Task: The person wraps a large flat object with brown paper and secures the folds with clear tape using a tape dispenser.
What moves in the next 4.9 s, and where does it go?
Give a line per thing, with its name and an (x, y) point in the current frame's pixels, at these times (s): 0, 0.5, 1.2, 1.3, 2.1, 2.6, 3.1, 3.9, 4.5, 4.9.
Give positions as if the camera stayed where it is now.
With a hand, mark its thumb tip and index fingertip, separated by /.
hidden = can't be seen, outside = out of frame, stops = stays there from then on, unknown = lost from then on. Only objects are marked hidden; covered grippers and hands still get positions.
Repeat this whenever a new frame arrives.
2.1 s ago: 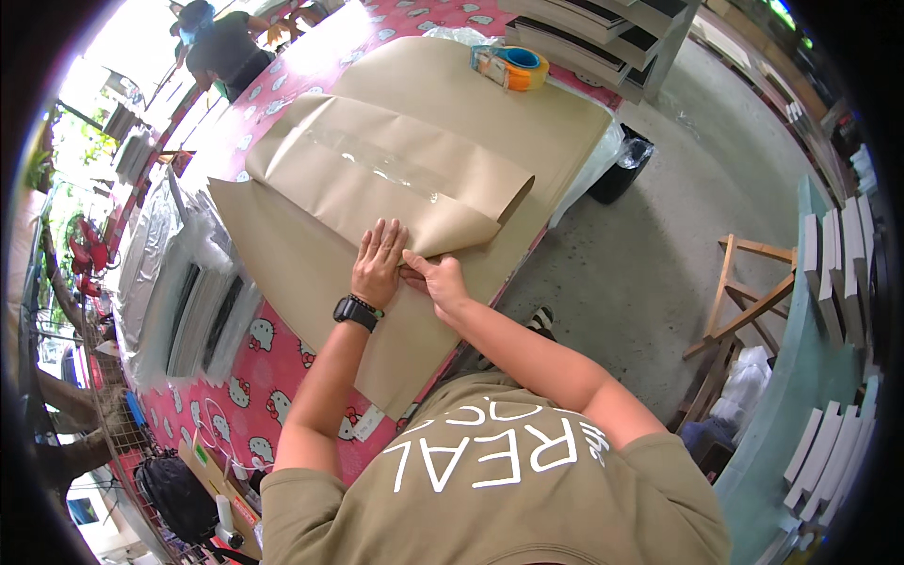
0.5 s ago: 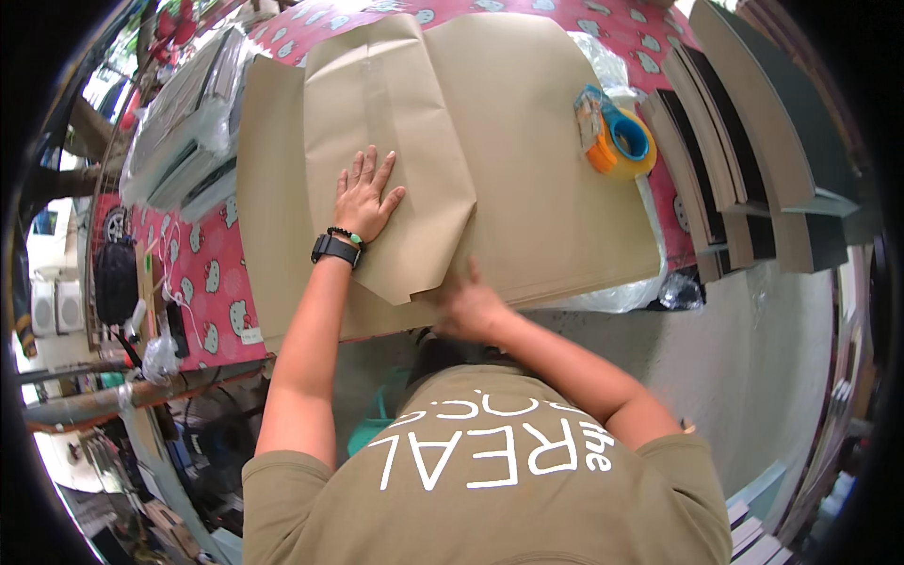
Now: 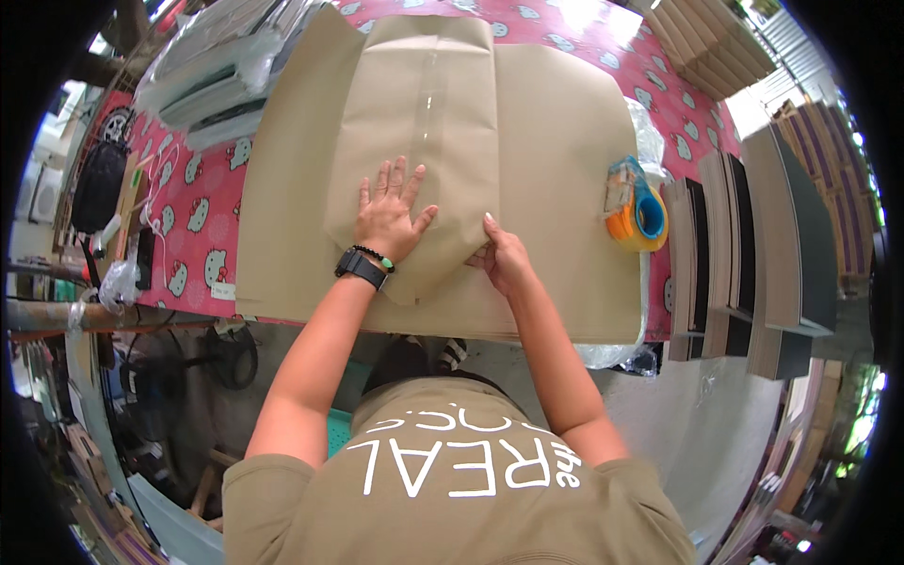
brown paper-wrapped package: (421, 145) (410, 153) (407, 143) (406, 139) (413, 138) (409, 139) (413, 135) (361, 156) (366, 161) (379, 162)
left hand: (432, 206)/(419, 164) (441, 207)/(423, 163) (411, 237)/(358, 232) (416, 237)/(367, 233) (416, 239)/(377, 231) (394, 261)/(393, 243) (378, 238)/(394, 232) (309, 229)/(290, 210) (355, 245)/(309, 235) (341, 231)/(308, 212)
right hand: (488, 211)/(463, 225) (438, 292)/(438, 295) (460, 232)/(444, 183) unknown

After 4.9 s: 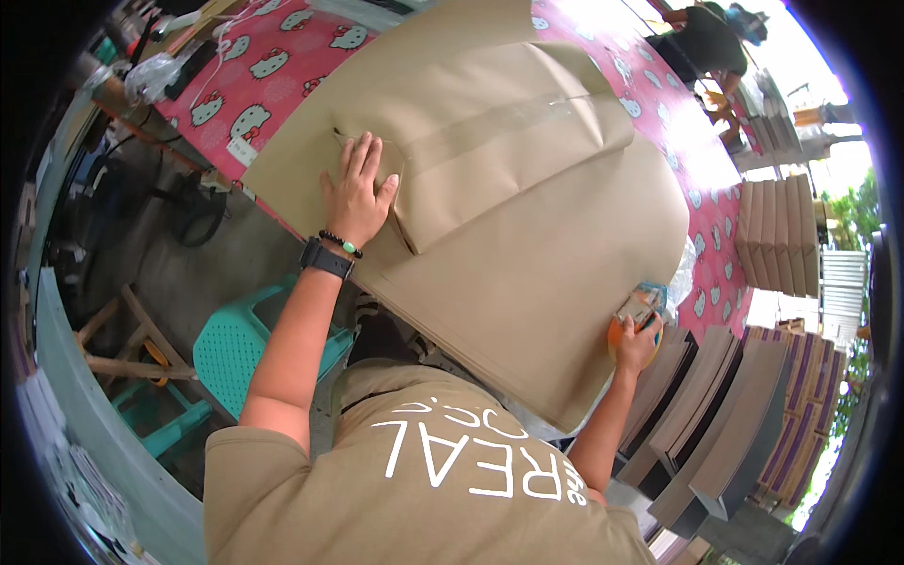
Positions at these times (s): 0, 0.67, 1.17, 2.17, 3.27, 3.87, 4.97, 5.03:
brown paper-wrapped package: (473, 144) (473, 156) (487, 153) (479, 148) (439, 137) (479, 146) (496, 151) (485, 158)
orange and blue tape dispenser: (638, 319) (380, 125) (392, 144) (412, 164) (540, 266) (620, 343) stops
left hand: (393, 177)/(378, 137) (421, 183)/(359, 151) (422, 185)/(363, 149) (395, 170)/(366, 146) (431, 193)/(428, 159) (427, 147)/(437, 107) (425, 306)/(396, 227) (448, 341)/(431, 268)
right hand: (629, 317)/(656, 316) (364, 87)/(389, 74) (369, 119)/(388, 120) (368, 129)/(407, 127) (471, 288)/(506, 265) (565, 285)/(612, 269) (541, 232)/(552, 209) (553, 221)/(565, 198)

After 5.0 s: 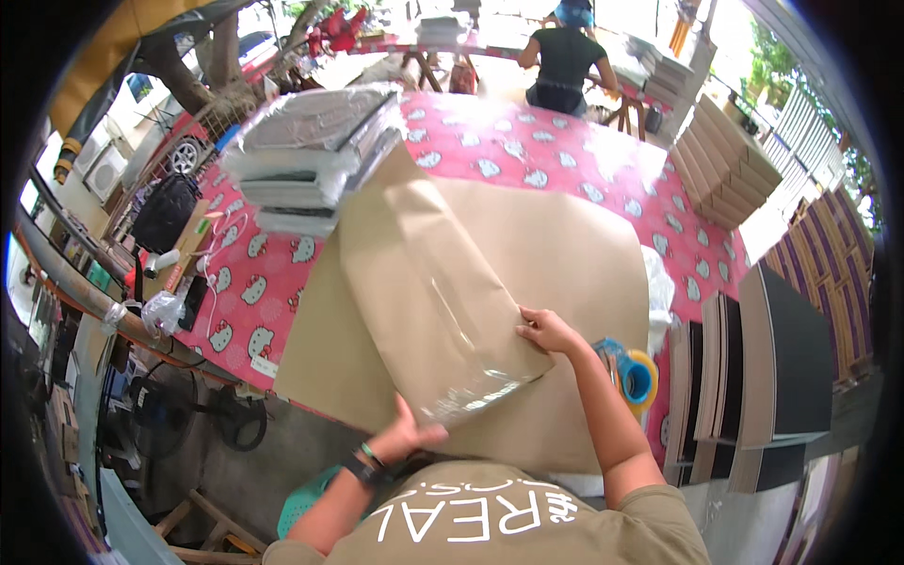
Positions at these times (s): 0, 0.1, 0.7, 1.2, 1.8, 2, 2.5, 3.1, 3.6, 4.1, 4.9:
brown paper-wrapped package: (438, 299) (433, 310) (456, 329) (436, 275) (437, 278) (436, 277) (452, 279) (446, 294) (453, 310) (448, 296) (444, 298)
left hand: (442, 434)/(402, 386) (471, 452)/(442, 404) (461, 267)/(449, 269) (374, 269)/(378, 279) (352, 355)/(360, 347) (374, 281)/(370, 265) (438, 263)/(441, 232) (452, 185)/(440, 189) (447, 226)/(439, 195) (385, 292)/(388, 273) (398, 349)/(416, 325)
right hand: (513, 334)/(516, 310) (518, 320)/(520, 295) (505, 448)/(497, 460) (528, 247)/(527, 251) (477, 436)/(479, 426) (433, 388)/(442, 372) (433, 374)/(453, 360) unknown

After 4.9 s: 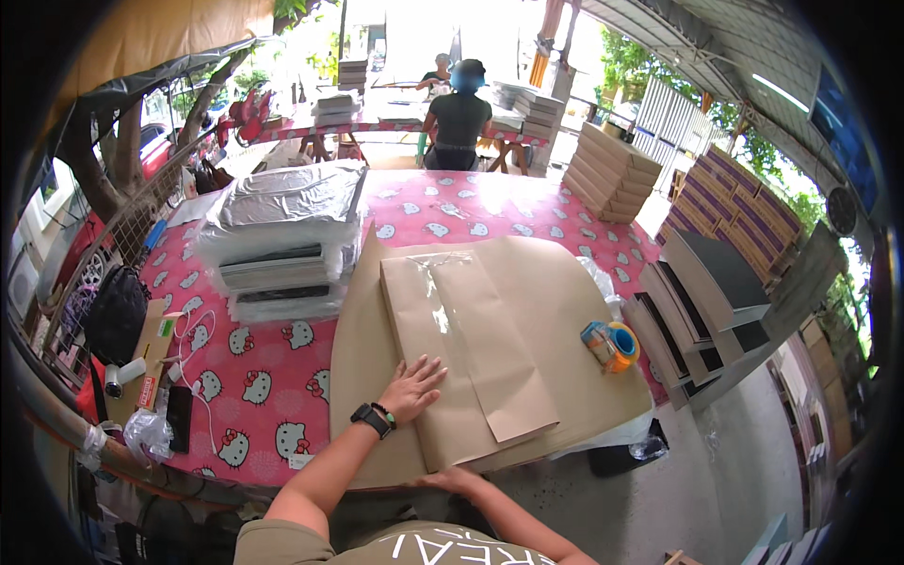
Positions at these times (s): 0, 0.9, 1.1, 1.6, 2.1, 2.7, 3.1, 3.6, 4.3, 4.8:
left hand: (440, 394)/(443, 370) (427, 419)/(407, 367) (428, 413)/(406, 365) (431, 408)/(399, 366) (429, 403)/(446, 385) (449, 409)/(456, 374) (533, 369)/(522, 337) (514, 374)/(511, 343) (512, 366)/(519, 340) (493, 385)/(477, 349)
right hand: (420, 481)/(422, 461) (475, 469)/(478, 466) (414, 448)/(427, 416) (475, 481)/(484, 460) (441, 404)/(441, 403) (557, 450)/(579, 432) (496, 431)/(503, 407) (490, 434)/(490, 404) (497, 498)/(480, 479) (512, 368)/(496, 382)

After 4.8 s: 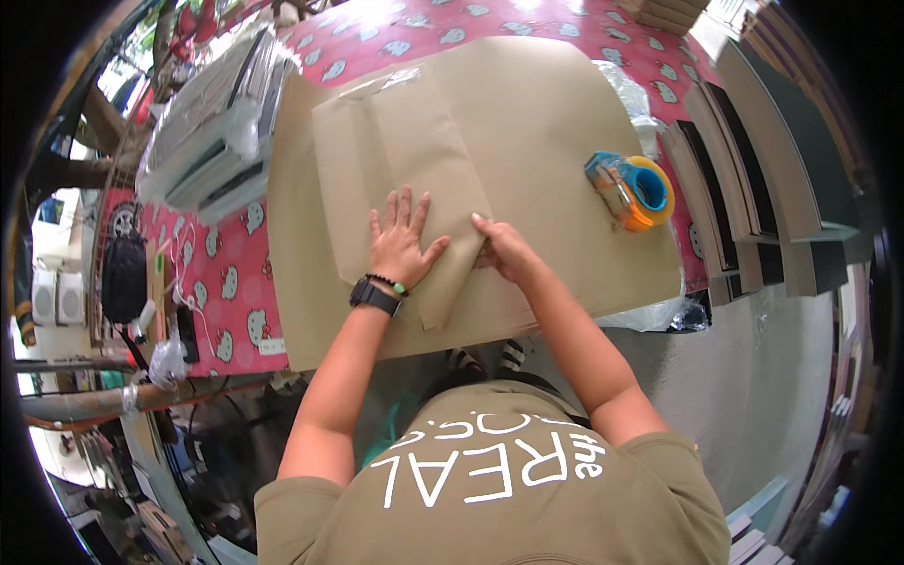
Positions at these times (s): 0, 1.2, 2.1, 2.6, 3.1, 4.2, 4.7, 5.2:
brown paper-wrapped package: (400, 177) (367, 209) (361, 200) (355, 188) (363, 200) (352, 208) (360, 208) (362, 207)
left hand: (447, 240)/(425, 194) (362, 222)/(341, 194) (399, 291)/(336, 282) (400, 288)/(341, 277) (367, 300)/(336, 278) (350, 291)/(354, 283) (365, 294)/(364, 287) (347, 287)/(344, 279)
right hand: (473, 215)/(460, 232) (377, 223)/(375, 188) (414, 284)/(381, 246) (287, 276)/(267, 246) (401, 329)/(372, 303) (426, 302)/(415, 280) (418, 290)/(422, 281) (394, 286)/(403, 277)

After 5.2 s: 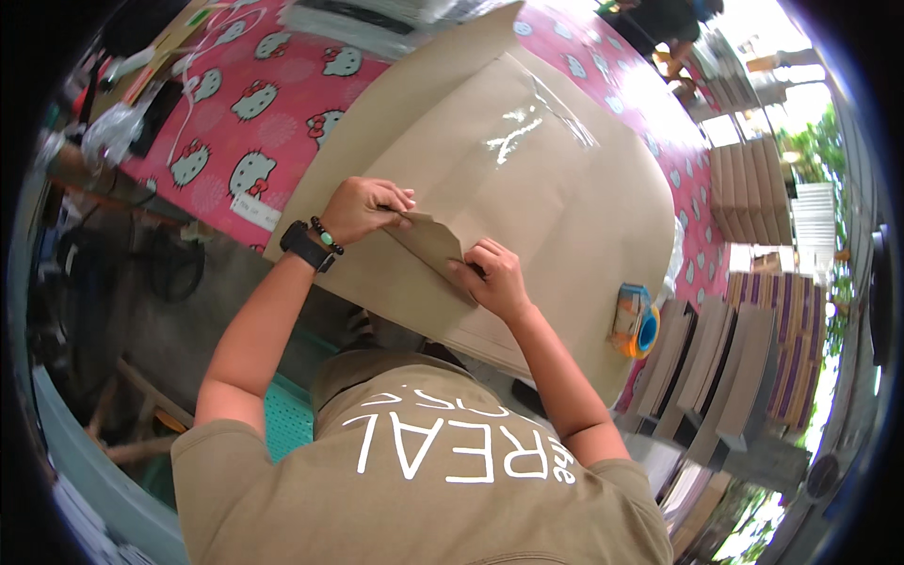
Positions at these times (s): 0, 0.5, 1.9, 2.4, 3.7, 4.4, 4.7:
brown paper-wrapped package: (492, 172) (480, 171) (473, 231) (512, 219) (484, 168) (494, 166) (549, 196)
orange and blue tape dispenser: (634, 322) (634, 322) (474, 207) (450, 193) (614, 267) (631, 286) (631, 286)
left hand: (402, 219)/(406, 209) (443, 241)/(397, 223) (437, 205)/(386, 178) (394, 178)/(362, 154) (544, 270)/(542, 219) (368, 146)/(373, 146) (340, 132)/(360, 98)
right hand: (454, 260)/(468, 259) (460, 243)/(462, 245) (478, 181)/(457, 98) (401, 161)/(414, 152) (600, 274)/(631, 233) (482, 275)/(497, 261) (587, 323)/(635, 275)

